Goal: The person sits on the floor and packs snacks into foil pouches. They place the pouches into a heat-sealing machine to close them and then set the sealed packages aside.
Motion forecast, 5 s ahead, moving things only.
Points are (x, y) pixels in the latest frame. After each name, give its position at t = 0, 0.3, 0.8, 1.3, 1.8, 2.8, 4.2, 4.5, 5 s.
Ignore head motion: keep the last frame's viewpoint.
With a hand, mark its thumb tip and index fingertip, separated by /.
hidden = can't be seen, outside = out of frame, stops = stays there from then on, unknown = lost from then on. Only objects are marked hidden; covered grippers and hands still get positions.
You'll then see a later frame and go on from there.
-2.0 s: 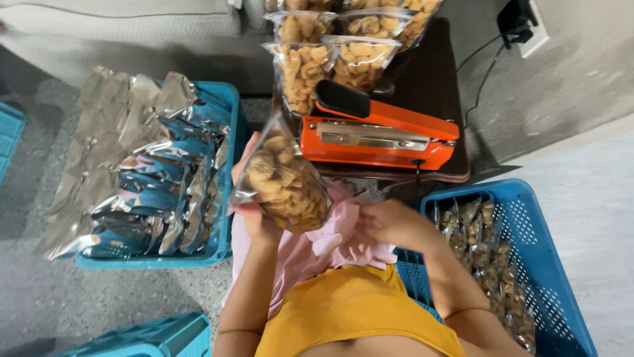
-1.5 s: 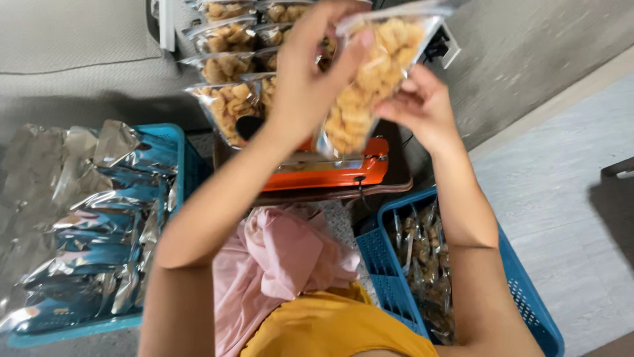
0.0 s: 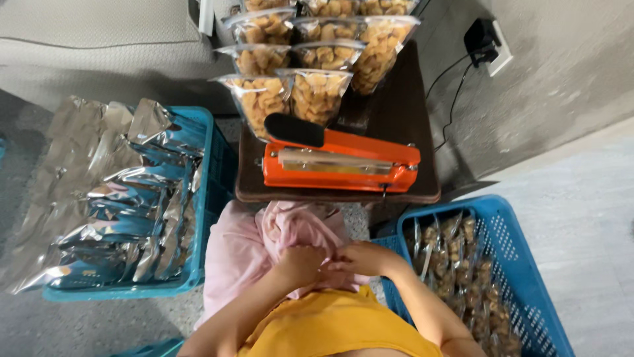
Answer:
pink cloth: (292, 238) (270, 250) (169, 297) (195, 281) (185, 262) (84, 277) (196, 260) (210, 248) (209, 246)
clear-front foil snack pouch: hidden hidden hidden hidden hidden (126, 167) (254, 273) stops
left hand: (326, 275)/(321, 257) (311, 261)/(308, 255) (265, 235)/(259, 230) (206, 180)/(206, 177) (86, 148)/(63, 169) (138, 177)/(143, 179) (260, 236)/(251, 222) (249, 237)/(256, 228) (247, 235)/(258, 225)
right hand: (338, 262)/(339, 259) (325, 253)/(326, 248) (289, 260)/(280, 252) (246, 266)/(249, 254) (257, 256)/(263, 243) (206, 250)/(216, 219) (264, 244)/(256, 229) (265, 241)/(256, 228) (272, 233)/(265, 218)

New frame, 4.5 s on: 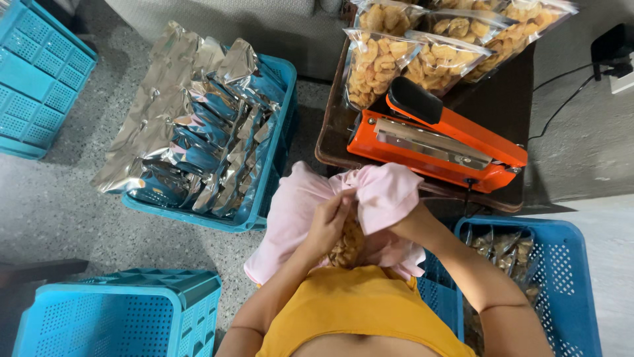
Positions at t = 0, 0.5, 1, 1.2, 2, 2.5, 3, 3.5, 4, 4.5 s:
pink cloth: (376, 200) (382, 198) (387, 199) (382, 194) (380, 196) (387, 197) (386, 214) (351, 200) (357, 213) (354, 219)
clear-front foil snack pouch: (347, 236) (347, 234) (347, 235) (341, 231) (342, 231) (344, 230) (346, 207) (321, 165) (294, 159) (319, 162)
left hand: (351, 199)/(356, 192) (350, 197)/(360, 190) (352, 200)/(363, 191) (342, 205)/(358, 186) (330, 209)/(335, 204) (325, 204)/(332, 198) (329, 144)/(319, 136) (331, 201)/(323, 176) (280, 180)/(296, 166) (291, 166)/(296, 151)
right hand: (369, 207)/(361, 192) (380, 201)/(373, 184) (382, 200)/(375, 184) (380, 194)/(374, 177) (375, 200)/(368, 185) (383, 198)/(377, 180) (366, 195)/(369, 177) (331, 201)/(331, 180) (329, 210)/(331, 189) (337, 225)/(336, 200)

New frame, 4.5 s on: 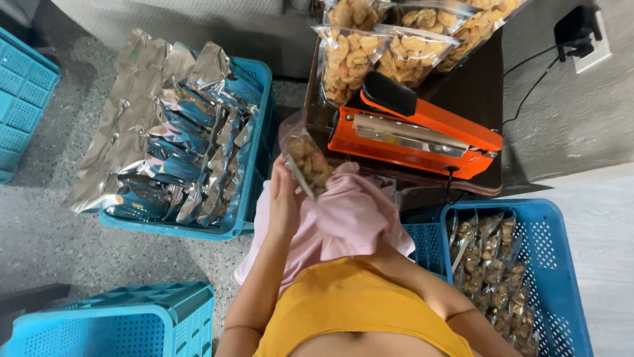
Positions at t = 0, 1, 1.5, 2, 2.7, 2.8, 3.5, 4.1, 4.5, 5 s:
pink cloth: (342, 216) (341, 208) (371, 223) (371, 223) (371, 223) (371, 223) (330, 201) (353, 193) (358, 183) (349, 201)
clear-front foil snack pouch: (305, 161) (290, 166) (404, 165) (559, 40) (510, 47) (485, 43) stops
clear-front foil snack pouch: (218, 69) (218, 69) (218, 69) (218, 69) (218, 69) (218, 69) (218, 69) (218, 69) (226, 68) (293, 203)
left hand: (274, 168)/(280, 152) (284, 197)/(285, 176) (419, 189)/(410, 152) (626, 5)/outside (551, 27)/(550, 18) (523, 105)/(520, 104) (373, 202)/(371, 200) (221, 77)/(213, 76) (223, 64)/(221, 72) (311, 178)/(305, 178)
right hand: (324, 223)/(322, 199) (308, 228)/(307, 204) (442, 231)/(455, 181) (564, 65)/(608, 26) (525, 75)/(553, 55) (534, 111)/(534, 119) (372, 218)/(363, 210) (369, 178)/(370, 163) (372, 174)/(374, 157) (328, 199)/(327, 180)

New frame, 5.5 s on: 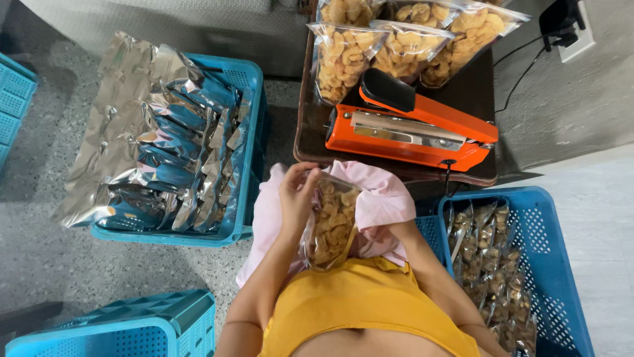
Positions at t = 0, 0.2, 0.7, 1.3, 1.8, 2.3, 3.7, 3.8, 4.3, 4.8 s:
pink cloth: (371, 200) (379, 203) (367, 204) (366, 184) (365, 184) (386, 176) (404, 199) (404, 199) (355, 208) (361, 209)
clear-front foil snack pouch: (330, 220) (332, 223) (323, 234) (331, 235) (329, 237) (331, 217) (355, 201) (353, 190) (313, 180) (310, 175)
left hand: (319, 174)/(315, 166) (323, 178)/(327, 177) (325, 182)/(325, 170) (325, 184)/(328, 181) (325, 182)/(333, 177) (323, 189)/(330, 173) (354, 202)/(340, 183) (366, 211)/(345, 182) (334, 217)/(311, 183) (331, 206)/(318, 182)
right hand: (361, 195)/(363, 177) (360, 192)/(362, 174) (342, 204)/(335, 184) (346, 195)/(337, 176) (340, 200)/(330, 179) (368, 178)/(359, 156) (383, 197)/(375, 172) (378, 195)/(372, 166) (332, 217)/(321, 193) (329, 216)/(319, 192)

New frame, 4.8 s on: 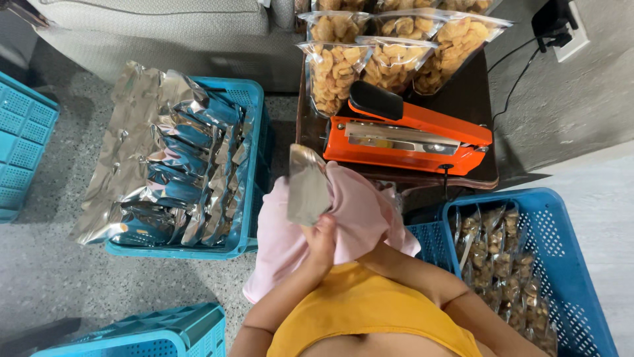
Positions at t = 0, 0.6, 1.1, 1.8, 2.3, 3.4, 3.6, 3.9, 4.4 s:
pink cloth: (347, 216) (351, 221) (345, 204) (367, 220) (400, 234) (400, 234) (400, 234) (361, 221) (335, 213)
clear-front foil snack pouch: (308, 186) (312, 158) (311, 174) (315, 177) (389, 185) (448, 74) stops
left hand: (327, 216)/(316, 193) (275, 164)/(264, 147) (321, 198)/(307, 171) (317, 199)/(305, 168) (403, 207)/(405, 162) (468, 42)/(489, 32) (456, 100)/(474, 90) (409, 248)/(410, 227) (393, 225)/(404, 213)
right hand: (325, 225)/(315, 202) (332, 220)/(328, 196) (313, 198)/(311, 176) (327, 217)/(324, 194) (448, 242)/(440, 212) (462, 93)/(474, 62) (511, 105)/(521, 93) (429, 245)/(420, 245) (367, 215)/(354, 203)

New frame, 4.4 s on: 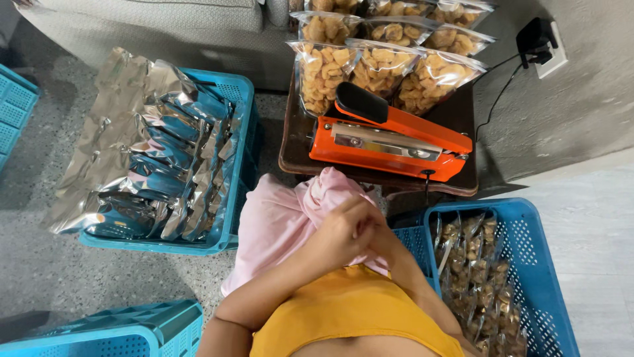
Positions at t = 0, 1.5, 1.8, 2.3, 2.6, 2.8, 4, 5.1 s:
pink cloth: (312, 213) (333, 211) (343, 213) (371, 208) (352, 212) (355, 202) (366, 195) (348, 196)
clear-front foil snack pouch: hidden (192, 178) (295, 203) (326, 230) (314, 235) (320, 235) stops
left hand: (371, 226)/(382, 215) (187, 189)/(182, 198) (328, 215)/(325, 209) (328, 194)/(328, 194) (320, 201)/(319, 190) (323, 206)/(323, 192) (318, 197)/(328, 188) (306, 206)/(315, 194)
right hand: (348, 216)/(336, 204) (333, 221)/(326, 186) (316, 216)/(313, 179) (355, 205)/(350, 182) (331, 208)/(326, 191) (329, 200)/(327, 186) (350, 194)/(346, 181) (331, 194)/(324, 180)

